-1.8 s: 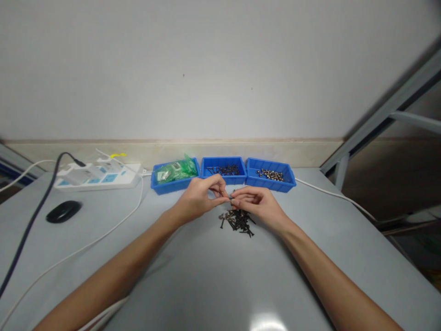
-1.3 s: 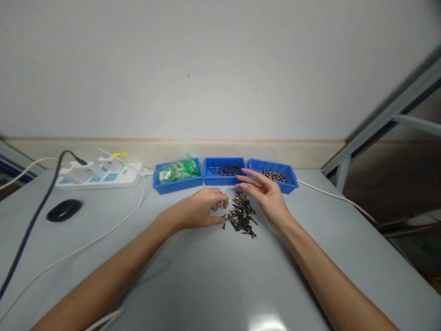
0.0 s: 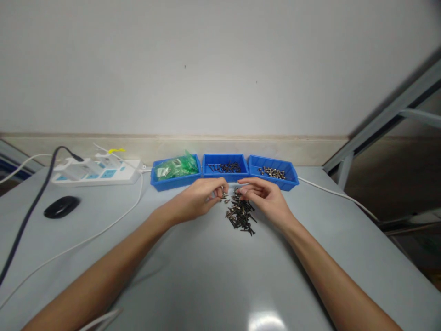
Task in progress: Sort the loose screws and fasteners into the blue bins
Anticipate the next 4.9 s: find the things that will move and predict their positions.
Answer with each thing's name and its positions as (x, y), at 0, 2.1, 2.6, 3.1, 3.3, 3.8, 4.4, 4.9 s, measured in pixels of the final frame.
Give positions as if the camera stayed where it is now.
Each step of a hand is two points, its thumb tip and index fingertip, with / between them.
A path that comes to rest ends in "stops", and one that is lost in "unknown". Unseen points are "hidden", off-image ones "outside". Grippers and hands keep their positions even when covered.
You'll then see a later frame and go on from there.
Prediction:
left hand: (220, 198)/(227, 197) (219, 203)/(213, 208) (219, 202)/(213, 208) (224, 197)/(222, 201) (227, 194)/(229, 196) (234, 195)/(236, 197) (234, 195)/(235, 198) (243, 200)/(244, 197)

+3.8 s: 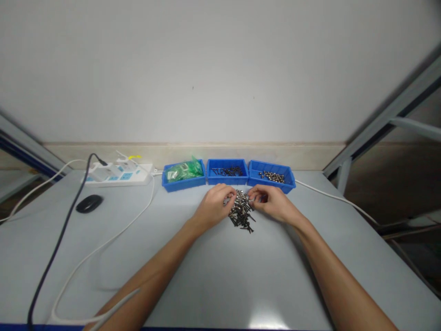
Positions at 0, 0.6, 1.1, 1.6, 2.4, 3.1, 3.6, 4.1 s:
left hand: (235, 196)/(236, 197) (235, 196)/(236, 199) (243, 200)/(244, 197) (231, 180)/(231, 174) (241, 202)/(243, 197) (227, 179)/(228, 178) (238, 198)/(241, 196) (232, 182)/(231, 171)
right hand: (253, 202)/(248, 198) (251, 200)/(247, 200) (250, 196)/(251, 190) (250, 196)/(251, 191) (247, 200)/(248, 193) (247, 198)/(240, 196) (246, 199)/(244, 189) (250, 203)/(246, 194)

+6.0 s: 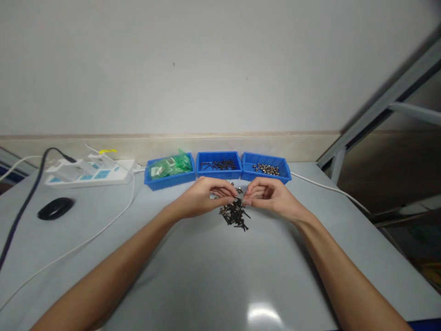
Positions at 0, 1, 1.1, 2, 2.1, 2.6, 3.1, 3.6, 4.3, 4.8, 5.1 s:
left hand: (235, 201)/(238, 198) (228, 191)/(231, 190) (230, 195)/(233, 194) (221, 177)/(222, 163) (222, 177)/(226, 170) (233, 204)/(238, 201) (224, 175)/(224, 166) (228, 195)/(233, 194) (232, 199)/(235, 198) (223, 183)/(228, 182) (228, 196)/(234, 196)
right hand: (246, 205)/(248, 196) (246, 203)/(246, 197) (245, 203)/(246, 197) (249, 206)/(245, 202) (249, 204)/(245, 200) (244, 203)/(248, 193) (244, 205)/(244, 197) (243, 204)/(245, 196) (244, 199)/(247, 189) (251, 213)/(244, 207) (251, 214)/(243, 207)

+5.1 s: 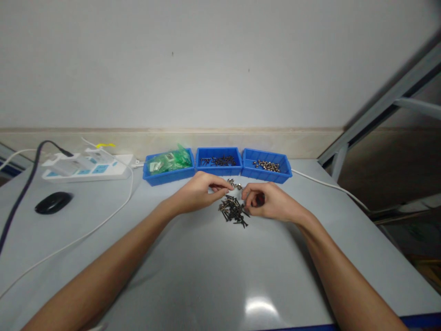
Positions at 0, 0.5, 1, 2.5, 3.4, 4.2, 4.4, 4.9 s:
long black screw: (244, 207) (237, 192) (231, 188) hidden hidden hidden hidden hidden
long black screw: hidden hidden hidden (225, 198) (232, 190) hidden hidden hidden
left hand: (228, 191)/(234, 192) (233, 192)/(234, 188) (230, 185)/(233, 182) (223, 197)/(226, 201) (228, 191)/(229, 192) (225, 191)/(225, 194) (226, 191)/(228, 192) (224, 175)/(226, 165)
right hand: (251, 211)/(243, 203) (242, 196)/(243, 191) (242, 197)/(241, 189) (248, 176)/(251, 173) (234, 193)/(233, 188) (240, 187)/(238, 183) (234, 196)/(232, 192) (243, 198)/(241, 192)

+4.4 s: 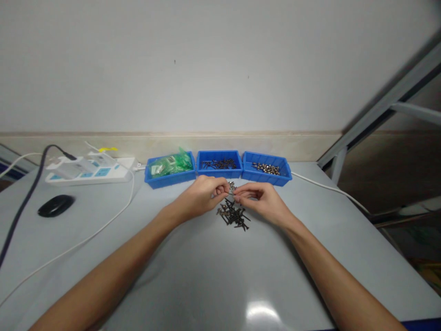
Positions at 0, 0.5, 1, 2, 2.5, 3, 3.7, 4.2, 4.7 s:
long black screw: hidden hidden hidden hidden (238, 203) (239, 198) (236, 190) hidden hidden
left hand: (227, 194)/(228, 195) (224, 178)/(227, 168) (227, 192)/(231, 191) (224, 186)/(229, 180) (229, 194)/(233, 194) (227, 194)/(232, 195) (233, 195)/(234, 192) (230, 181)/(227, 179) (224, 176)/(225, 173)
right hand: (234, 199)/(233, 195) (243, 201)/(242, 195) (245, 205)/(241, 202) (250, 213)/(245, 213) (248, 206)/(239, 206) (245, 200)/(238, 196) (241, 194)/(238, 184) (236, 196)/(237, 183) (238, 202)/(230, 195)

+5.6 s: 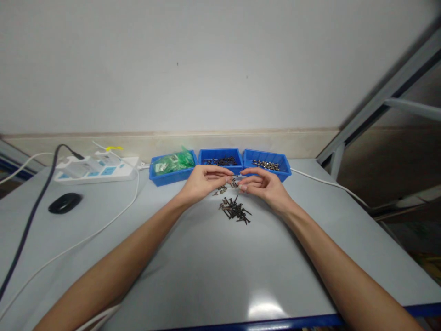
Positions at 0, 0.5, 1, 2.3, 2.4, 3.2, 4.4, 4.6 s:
left hand: (233, 179)/(233, 174) (228, 174)/(229, 172) (229, 183)/(232, 183) (230, 182)/(233, 180) (230, 182)/(233, 180) (229, 186)/(232, 184) (227, 172)/(227, 160) (228, 188)/(229, 180)
right hand: (242, 188)/(241, 175) (241, 199)/(232, 194) (243, 190)/(238, 178) (247, 204)/(236, 195) (245, 204)/(236, 199) (242, 200)/(239, 198) (242, 201)/(247, 189) (244, 231)/(239, 201)

